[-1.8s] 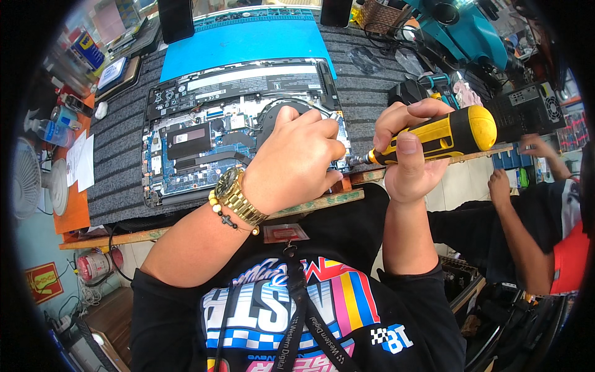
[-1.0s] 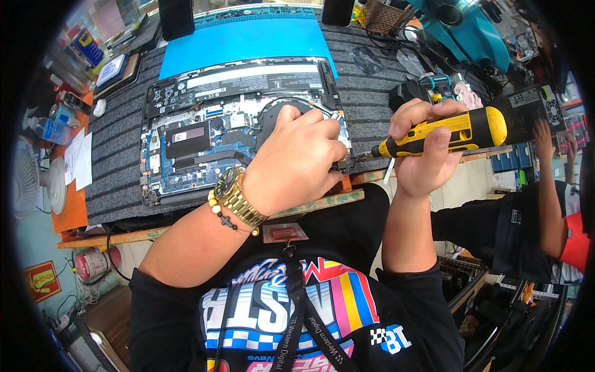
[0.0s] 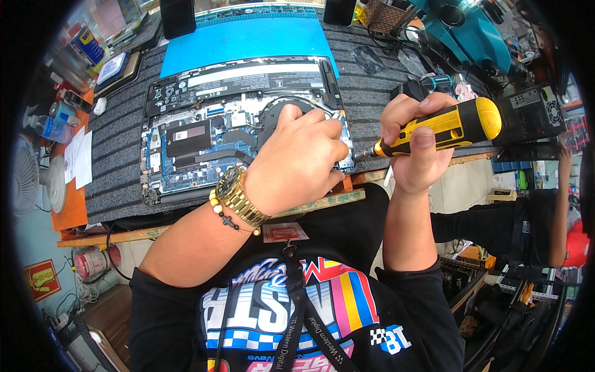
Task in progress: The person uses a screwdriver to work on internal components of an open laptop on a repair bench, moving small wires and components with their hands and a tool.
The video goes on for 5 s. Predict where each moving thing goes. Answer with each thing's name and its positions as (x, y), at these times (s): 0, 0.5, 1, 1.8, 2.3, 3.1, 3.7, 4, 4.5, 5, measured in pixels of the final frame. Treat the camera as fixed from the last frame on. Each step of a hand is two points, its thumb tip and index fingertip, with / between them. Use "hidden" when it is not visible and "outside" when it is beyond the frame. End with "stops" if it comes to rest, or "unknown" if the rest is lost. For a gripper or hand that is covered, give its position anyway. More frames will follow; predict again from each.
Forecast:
yellow and black screwdriver: (437, 130) (438, 130) (436, 128) (436, 128) (436, 128) (437, 134) (435, 137) (435, 137) (433, 133) (425, 141)
left hand: (336, 177)/(336, 161) (334, 178)/(337, 169) (334, 177)/(336, 168) (333, 177)/(337, 168) (332, 177)/(336, 168) (333, 178)/(336, 168) (333, 176)/(337, 168) (332, 176)/(336, 167) (332, 177)/(336, 168) (328, 158)/(332, 138)
right hand: (410, 132)/(425, 102) (410, 130)/(425, 103) (408, 130)/(422, 100) (418, 132)/(422, 99) (421, 136)/(421, 101) (439, 143)/(431, 105) (418, 153)/(420, 106) (418, 152)/(418, 106) (421, 151)/(416, 104) (408, 149)/(419, 137)

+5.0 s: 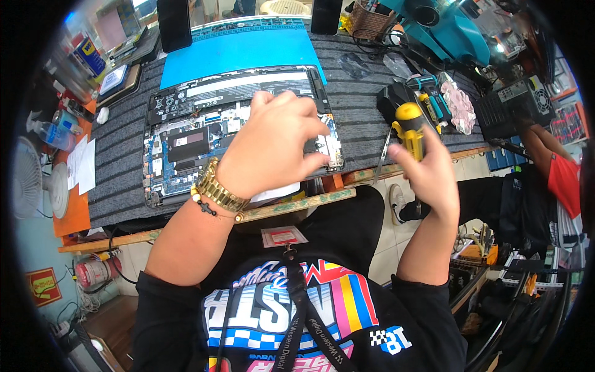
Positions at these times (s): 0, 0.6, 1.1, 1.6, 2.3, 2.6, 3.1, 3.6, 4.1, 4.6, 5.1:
yellow and black screwdriver: (412, 138) (376, 113) (373, 104) (369, 114) (370, 119) stops
laptop with exposed internals: (238, 132) (238, 132) (238, 132) (238, 132) (238, 132) (238, 132) (238, 132) (238, 132) (236, 132) (237, 134) (233, 103)
left hand: (318, 158)/(321, 138) (201, 148)/(199, 138) (146, 201)/(143, 189) (169, 207)/(164, 188) (168, 203)/(154, 180) (163, 193)/(142, 170) (165, 194)/(144, 173) (160, 194)/(143, 172) (179, 208)/(144, 172) (165, 206)/(140, 176) (127, 158)/(108, 141)
right hand: (395, 145)/(406, 134) (377, 130)/(386, 114) (366, 112)/(379, 93) (370, 134)/(373, 115) (344, 146)/(347, 129) (340, 147)/(346, 129) (338, 147)/(345, 129) (348, 146)/(346, 133) (333, 176)/(342, 141) (333, 180)/(345, 149) (345, 127)/(370, 102)

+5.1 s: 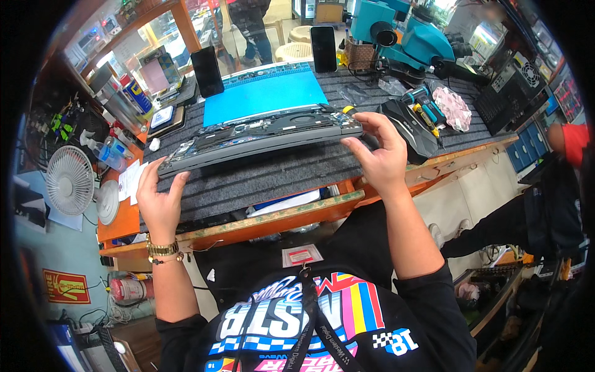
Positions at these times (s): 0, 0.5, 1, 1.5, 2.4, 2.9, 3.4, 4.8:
laptop with exposed internals: (260, 133) (258, 130) (257, 131) (266, 158) stops
left hand: (181, 172)/(165, 159) (180, 166)/(164, 158) (182, 169)/(164, 159) (217, 215)/(192, 195) (220, 211)/(191, 184) stops
right hand: (342, 140)/(357, 118) (341, 134)/(353, 113) (342, 137)/(353, 117) (346, 183)/(352, 166) (338, 184)/(343, 169) (338, 183)/(341, 167) (340, 173)/(345, 155) unknown

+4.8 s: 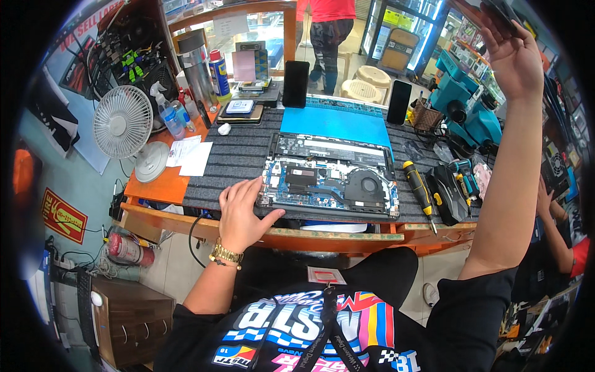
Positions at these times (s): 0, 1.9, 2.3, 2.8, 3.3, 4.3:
left hand: (279, 212)/(261, 179) (289, 108)/(286, 106) (287, 122)/(284, 122) (289, 131)/(286, 131) unknown
right hand: (515, 29)/(495, 11) (478, 37)/(459, 23) (383, 135)/(381, 130) (378, 145)/(380, 138) stops

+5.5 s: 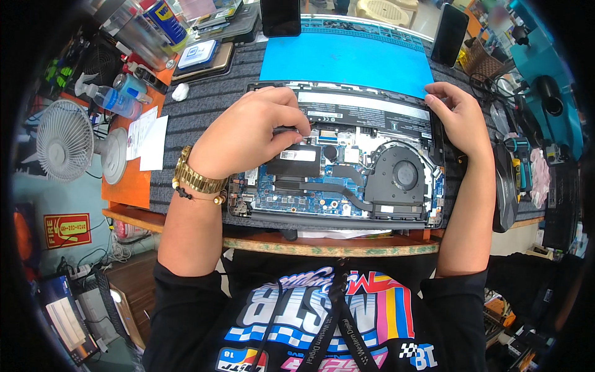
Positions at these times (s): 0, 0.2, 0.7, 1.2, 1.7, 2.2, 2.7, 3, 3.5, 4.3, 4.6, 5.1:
left hand: (296, 136)/(303, 128) (295, 137)/(300, 130) (300, 136)/(301, 130) (299, 136)/(301, 131) (299, 136)/(300, 132) (301, 135)/(299, 132) (302, 137)/(302, 133) (302, 138)/(301, 133) (305, 139)/(302, 134) (280, 84)/(283, 75) stops
right hand: (428, 99)/(429, 91) (428, 99)/(429, 90) (427, 98)/(429, 91) (428, 98)/(429, 90) (428, 98)/(429, 90) (427, 98)/(428, 90) (427, 97)/(428, 89) (427, 97)/(428, 89) (426, 98)/(427, 89) (325, 138)/(319, 135) (320, 137)/(315, 136) (316, 141)/(314, 137)

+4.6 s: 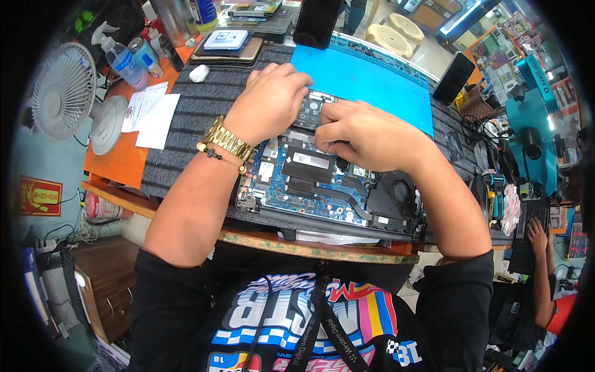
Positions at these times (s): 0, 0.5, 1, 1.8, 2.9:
left hand: (301, 90)/(305, 84) (300, 90)/(303, 86) (300, 91)/(303, 86) (303, 80)/(304, 72) unknown
right hand: (332, 148)/(328, 146) (328, 151)/(327, 147) (334, 144)/(331, 142) (451, 234)/(455, 227) (473, 241)/(484, 228)

